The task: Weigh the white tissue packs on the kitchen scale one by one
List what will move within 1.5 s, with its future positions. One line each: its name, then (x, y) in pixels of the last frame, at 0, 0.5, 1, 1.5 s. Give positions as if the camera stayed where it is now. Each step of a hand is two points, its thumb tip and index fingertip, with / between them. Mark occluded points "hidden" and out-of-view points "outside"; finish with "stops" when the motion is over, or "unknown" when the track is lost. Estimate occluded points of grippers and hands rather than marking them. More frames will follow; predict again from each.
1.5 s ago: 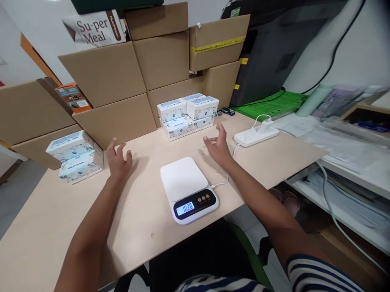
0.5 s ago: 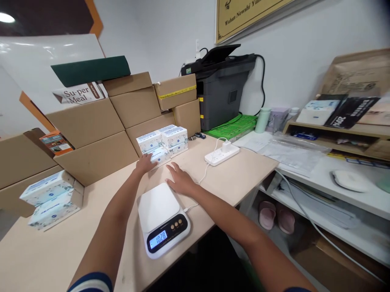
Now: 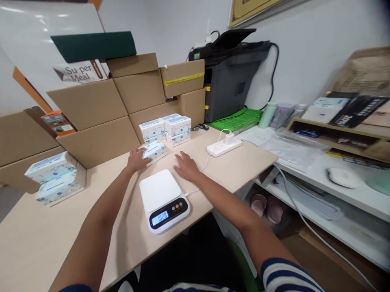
white floral tissue pack: (154, 151) (132, 165) (131, 166) (158, 167)
left hand: (151, 159)/(146, 150) (133, 178)/(117, 164) (131, 172)/(109, 164) (142, 170)/(130, 162)
right hand: (174, 166)/(175, 156) (182, 161)/(185, 153) (183, 157)/(187, 148) (182, 154)/(176, 150)

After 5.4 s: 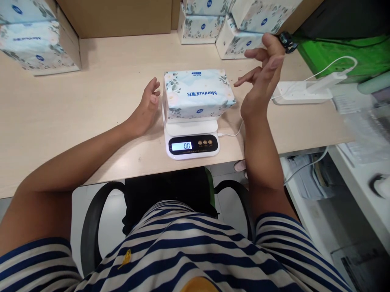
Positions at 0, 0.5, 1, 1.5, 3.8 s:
white floral tissue pack: (198, 95) (178, 97) (6, 68) (1, 23) outside
left hand: (151, 97)/(157, 75) (173, 127)/(147, 61) (10, 86)/outside (26, 51)/outside outside
right hand: (272, 68)/(250, 35) (248, 91)/(210, 55) (245, 78)/(227, 53) (235, 72)/(226, 59) (200, 87)/(204, 40)

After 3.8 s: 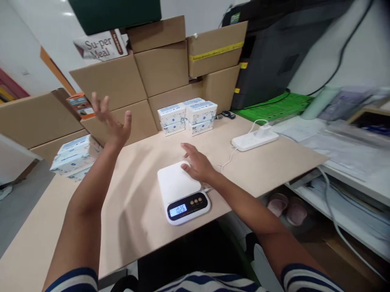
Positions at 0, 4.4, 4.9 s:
left hand: (134, 115)/(114, 98) (175, 120)/(167, 112) (167, 127)/(153, 119)

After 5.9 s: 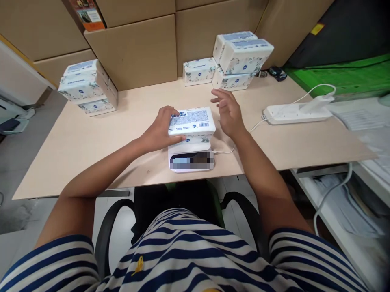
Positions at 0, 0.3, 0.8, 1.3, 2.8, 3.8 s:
white floral tissue pack: (191, 126) (192, 124) (192, 124) (192, 124) (88, 110) (96, 114)
left hand: (186, 141)/(179, 114) (142, 118)/(148, 104) (135, 112)/(142, 108) (136, 114)/(143, 110) (72, 127)/(43, 90) (95, 128)/(89, 124)
right hand: (223, 103)/(209, 90) (239, 101)/(215, 83) (236, 105)/(224, 79) (235, 108)/(227, 77) (170, 122)/(167, 92) (203, 100)/(206, 87)

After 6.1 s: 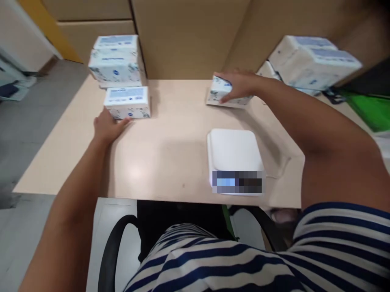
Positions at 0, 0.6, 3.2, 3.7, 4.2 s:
white floral tissue pack: (228, 92) (235, 137) (250, 132) (234, 140) (168, 104)
left hand: (130, 119)/(115, 107) (129, 117)/(110, 104) (95, 105)/(101, 107) (102, 106)/(95, 106) (106, 107)/(97, 105)
right hand: (220, 108)/(219, 76) (232, 160)/(221, 117) (325, 116)/(322, 73) (237, 161)/(222, 113) (174, 128)/(143, 68)

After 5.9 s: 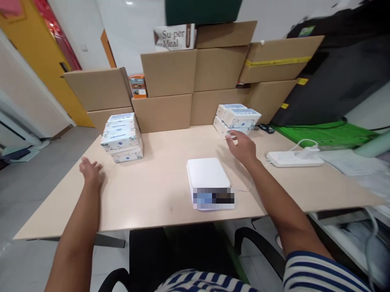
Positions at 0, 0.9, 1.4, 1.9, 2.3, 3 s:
white floral tissue pack: (243, 118) (243, 118) (243, 118) (237, 109) (228, 138) (214, 160)
right hand: (227, 138)/(227, 132) (245, 135)/(241, 130) (257, 116)/(261, 110) (254, 107)/(248, 107) (263, 161)/(249, 137) (257, 165)/(246, 152)

